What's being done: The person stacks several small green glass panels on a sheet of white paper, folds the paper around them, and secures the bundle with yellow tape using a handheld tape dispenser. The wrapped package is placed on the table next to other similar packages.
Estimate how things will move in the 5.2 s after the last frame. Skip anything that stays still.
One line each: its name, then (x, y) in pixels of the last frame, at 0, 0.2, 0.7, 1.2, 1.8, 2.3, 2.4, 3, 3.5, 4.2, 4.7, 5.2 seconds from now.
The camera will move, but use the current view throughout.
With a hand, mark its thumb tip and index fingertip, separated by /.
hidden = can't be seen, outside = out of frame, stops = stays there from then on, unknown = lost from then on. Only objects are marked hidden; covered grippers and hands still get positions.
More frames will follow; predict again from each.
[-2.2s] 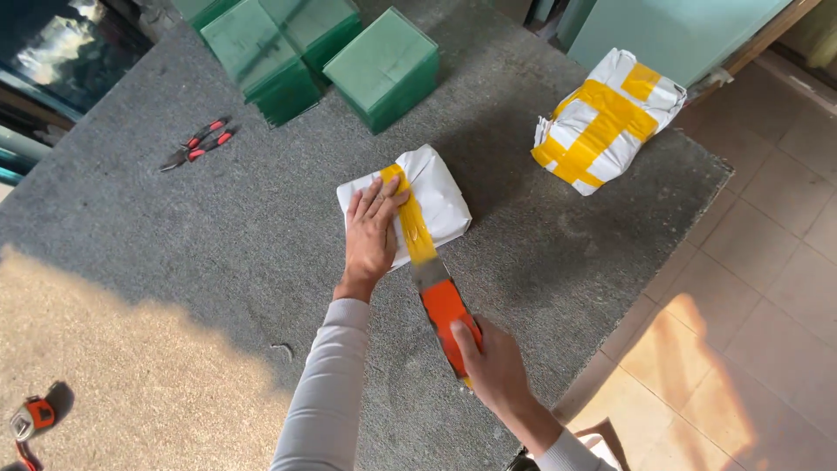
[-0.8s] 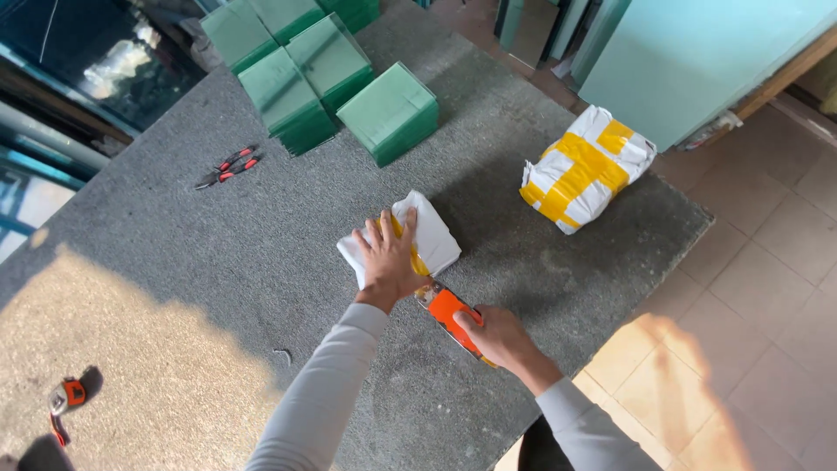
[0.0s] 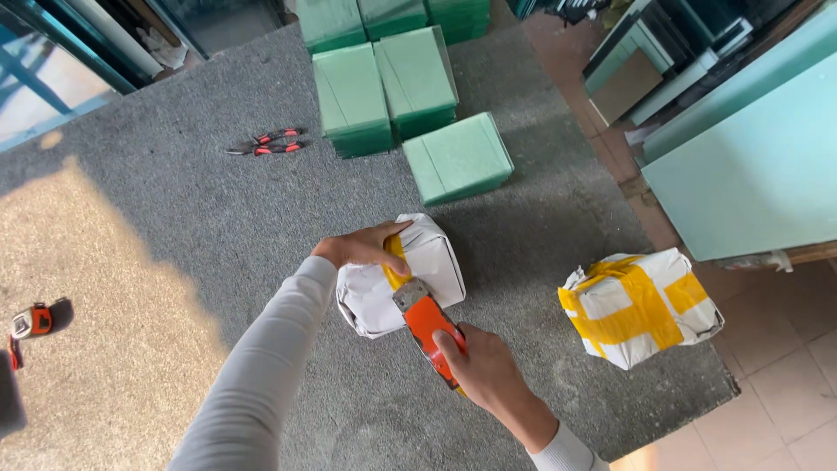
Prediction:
small white paper package with yellow tape: (399, 276) (391, 255) (393, 251) (389, 248) (396, 253) (393, 247) (394, 246) (389, 244) (395, 250) (385, 459) (405, 463) (436, 456)
orange handheld tape dispenser: (430, 331) (420, 292) (418, 291) (412, 312) (432, 362) (433, 362) (432, 366) (524, 351) (532, 359) stops
left hand: (405, 272)/(411, 222) (395, 233)/(397, 220) (375, 283)/(384, 235) (386, 300)/(381, 244) (383, 298)/(384, 241) (388, 279)/(386, 238) (387, 270)/(386, 234) (437, 287)/(427, 224) (417, 186)/(397, 207) (327, 431)/(360, 422) (334, 431)/(346, 401) (365, 429)/(402, 413)
right hand: (437, 332)/(452, 358) (421, 297)/(438, 322) (414, 282)/(442, 310) (412, 315)/(429, 340) (405, 350)/(440, 365) (421, 353)/(455, 365) (427, 367)/(453, 378) (511, 387)/(527, 365) (460, 256)/(451, 237) (394, 379)/(371, 390) (419, 467)/(420, 432) (477, 407)/(464, 410)

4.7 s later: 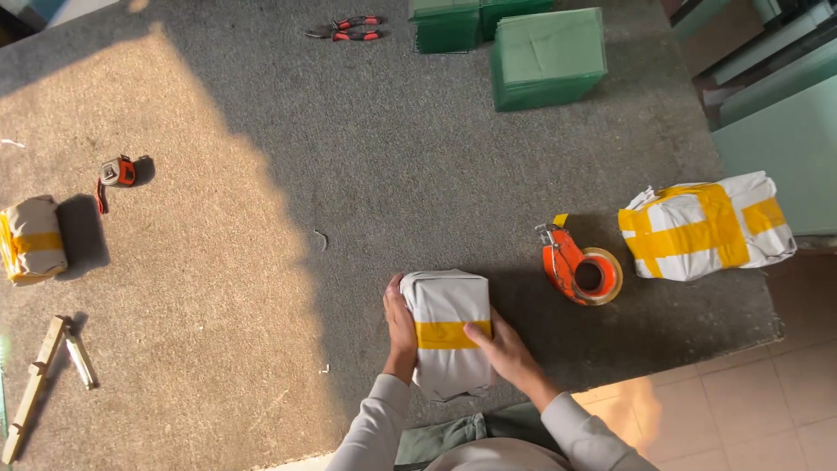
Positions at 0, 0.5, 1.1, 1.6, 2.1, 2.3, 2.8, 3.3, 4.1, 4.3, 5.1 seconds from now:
small white paper package with yellow tape: (447, 334) (476, 333) (474, 321) (478, 336) (478, 336) (478, 336) (478, 336) (478, 336) (478, 336) (483, 333) (469, 274)
orange handheld tape dispenser: (577, 267) (577, 267) (577, 267) (577, 266) (605, 351) (564, 404) (542, 458) (512, 429) (513, 429) (511, 424) (495, 309)
left hand: (390, 291)/(398, 276) (421, 289)/(451, 290) (394, 315)/(421, 289) (405, 325)/(420, 289) (469, 327)/(486, 290) (516, 380)/(525, 367) (461, 263)/(471, 265) (463, 245)/(462, 243) (452, 286)/(465, 259) (470, 401)/(475, 299) (464, 288)/(454, 242)
right hand: (468, 325)/(467, 305) (525, 289)/(508, 297) (501, 266)/(477, 278) (549, 290)/(579, 279) (596, 415)/(634, 369) outside/(595, 427) outside outside (510, 456)/outside (505, 449)/(505, 453) (481, 312)/(515, 347)

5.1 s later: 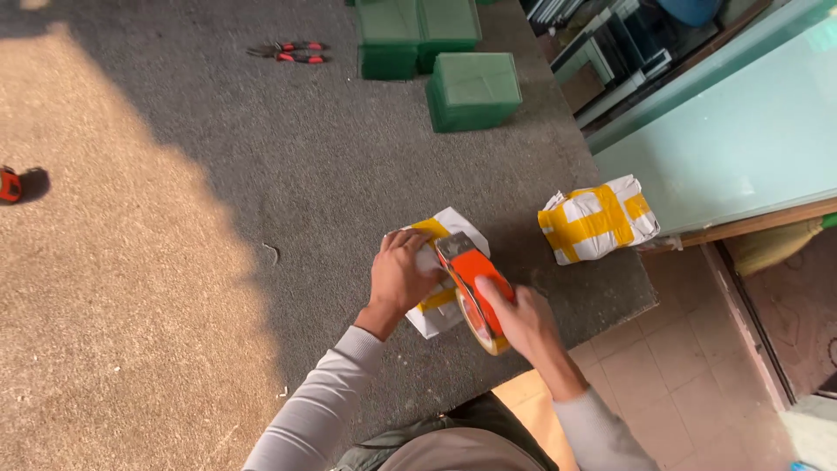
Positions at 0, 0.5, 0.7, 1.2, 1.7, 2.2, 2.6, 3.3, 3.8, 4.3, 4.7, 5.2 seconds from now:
small white paper package with yellow tape: (438, 268) (423, 252) (422, 250) (425, 245) (423, 240) (416, 234) (412, 216) (387, 167) (384, 165) (362, 123) (348, 124) (357, 120)
orange handheld tape dispenser: (475, 288) (417, 222) (420, 224) (485, 350) (463, 348) (472, 306) (475, 270) (429, 217) (423, 221) (376, 122) (364, 112) (416, 213)
left hand: (442, 276)/(429, 235) (405, 242)/(387, 196) (409, 239)/(392, 198) (410, 241)/(400, 200) (445, 256)/(459, 221) (450, 275)/(474, 253) (444, 234)/(464, 211) (387, 213)/(392, 139) (384, 195)/(386, 125) (327, 116)/(333, 81) (313, 110)/(323, 90) (373, 135)/(336, 87)
right hand: (475, 281)/(499, 315) (401, 190)/(434, 211) (403, 201)/(437, 223) (481, 335)/(514, 374) (481, 360)/(470, 345) (462, 300)/(479, 326) (469, 277)/(485, 311) (427, 228)/(442, 261) (422, 226)/(436, 253) (365, 114)/(390, 153) (351, 97)/(386, 134) (399, 191)/(435, 217)

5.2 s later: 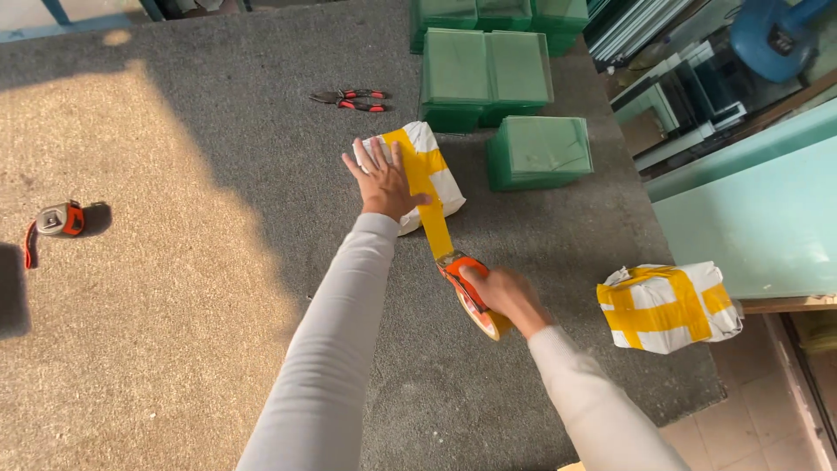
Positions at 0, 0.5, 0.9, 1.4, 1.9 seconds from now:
orange handheld tape dispenser: (472, 293) (451, 243) (461, 271) (531, 296) (548, 282)
left hand: (429, 197)/(396, 145) (437, 205)/(440, 158) (443, 202)/(465, 181) (449, 159)/(442, 128) (440, 125)/(405, 138)
right hand: (456, 271)/(489, 293) (437, 222)/(458, 232) (455, 270)/(481, 287) (519, 331)/(527, 310) (513, 292)/(515, 271)

